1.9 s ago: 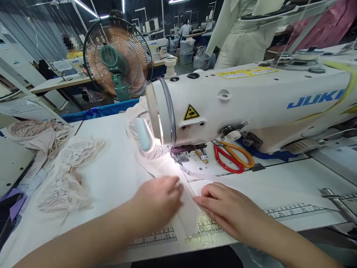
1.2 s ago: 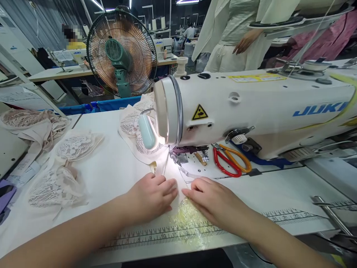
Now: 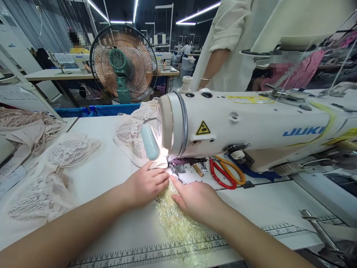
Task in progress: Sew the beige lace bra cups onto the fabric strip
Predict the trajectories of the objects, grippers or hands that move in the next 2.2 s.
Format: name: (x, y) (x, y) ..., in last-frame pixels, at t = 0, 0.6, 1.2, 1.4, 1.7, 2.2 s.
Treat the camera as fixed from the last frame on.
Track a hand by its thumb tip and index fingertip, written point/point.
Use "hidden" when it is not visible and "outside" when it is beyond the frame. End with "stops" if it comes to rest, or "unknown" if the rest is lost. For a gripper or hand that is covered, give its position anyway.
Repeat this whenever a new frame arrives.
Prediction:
beige lace bra: (135, 134) (133, 135) (128, 131) (136, 124) (136, 129) (134, 126)
left hand: (163, 186)/(171, 183) (161, 184)/(168, 176) (150, 163)/(148, 153) (152, 154)/(150, 145) (137, 164)/(137, 152) unknown
right hand: (175, 194)/(172, 176) (175, 193)/(173, 176) (178, 197)/(172, 181) (177, 196)/(174, 183) stops

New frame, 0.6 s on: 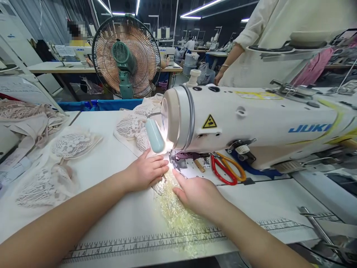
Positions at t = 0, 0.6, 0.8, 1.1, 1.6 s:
beige lace bra: (138, 128) (132, 124) (139, 118) (139, 123) (138, 119)
left hand: (163, 177)/(170, 170) (153, 157)/(151, 147) (154, 149)/(152, 140) (139, 158)/(140, 146) unknown
right hand: (177, 187)/(174, 170) (180, 190)/(174, 175) stops

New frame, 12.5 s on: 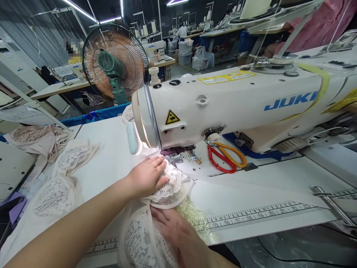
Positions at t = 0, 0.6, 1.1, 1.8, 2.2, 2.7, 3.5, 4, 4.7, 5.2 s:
beige lace bra: (151, 203) (149, 202) (141, 201) (137, 187) (136, 177) (135, 174) (128, 183) (147, 190) (152, 182) (153, 186)
left hand: (168, 180)/(166, 162) (155, 191)/(168, 183) (140, 194)/(154, 195) (168, 193)/(173, 186) (163, 177)/(170, 174) (158, 166)/(165, 161) (140, 187)/(135, 193) (158, 165)/(149, 175) (160, 168)/(163, 168) (166, 172)/(162, 171)
right hand: (165, 229)/(146, 199) (170, 237)/(158, 207) (183, 185)/(180, 192) (181, 191)/(179, 194) (182, 190)/(177, 188) (182, 190)/(176, 187) (181, 193)/(175, 183) (160, 217)/(158, 214) (176, 193)/(171, 182) (173, 190)/(170, 186)

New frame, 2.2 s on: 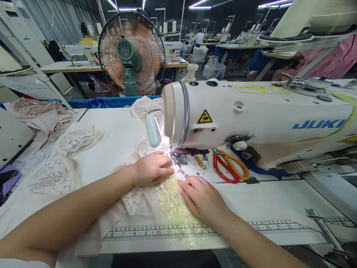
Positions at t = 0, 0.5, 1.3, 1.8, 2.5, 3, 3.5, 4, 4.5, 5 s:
beige lace bra: (141, 170) (139, 166) (132, 174) (152, 184) (154, 178) (156, 182) (155, 182) (155, 177) (153, 173) (154, 162)
left hand: (168, 174)/(174, 173) (164, 163)/(170, 160) (144, 180)/(139, 185) (165, 162)/(155, 170) (164, 165)/(167, 166) (171, 170)/(166, 169) (170, 170)/(167, 166) (166, 168)/(163, 165) (158, 197)/(156, 163) (150, 186)/(152, 149)
right hand: (185, 190)/(180, 188) (185, 190)/(179, 187) (185, 193)/(179, 183) (164, 213)/(160, 210) (179, 193)/(174, 181) (177, 189)/(173, 184) (176, 187)/(172, 183) (176, 185)/(175, 171) (188, 198)/(178, 189) (183, 186)/(176, 175)

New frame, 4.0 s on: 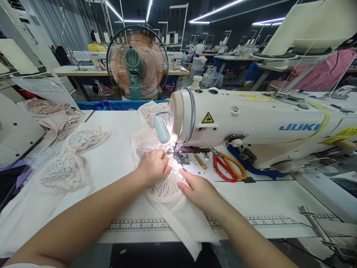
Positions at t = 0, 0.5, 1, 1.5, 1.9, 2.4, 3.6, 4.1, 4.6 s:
beige lace bra: (160, 175) (158, 171) (159, 161) (160, 152) (161, 151) (162, 148) (152, 139) (147, 128) (145, 124)
left hand: (170, 167)/(166, 164) (163, 193)/(161, 161) (155, 182)/(156, 149) (154, 163)/(155, 139) (154, 160)/(155, 139) (156, 154)/(154, 139) (180, 195)/(175, 189) (175, 174)/(178, 173) (171, 166)/(174, 165)
right hand: (180, 182)/(178, 170) (191, 193)/(181, 186) (186, 183)/(179, 174) (181, 179)/(179, 166) (191, 185)/(184, 183) (193, 187)/(185, 185) (193, 191)/(185, 190) (188, 184)/(180, 173) (183, 181)/(179, 164)

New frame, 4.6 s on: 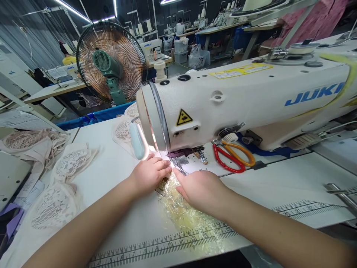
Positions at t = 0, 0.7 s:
left hand: (167, 173)/(171, 170) (153, 156)/(151, 153)

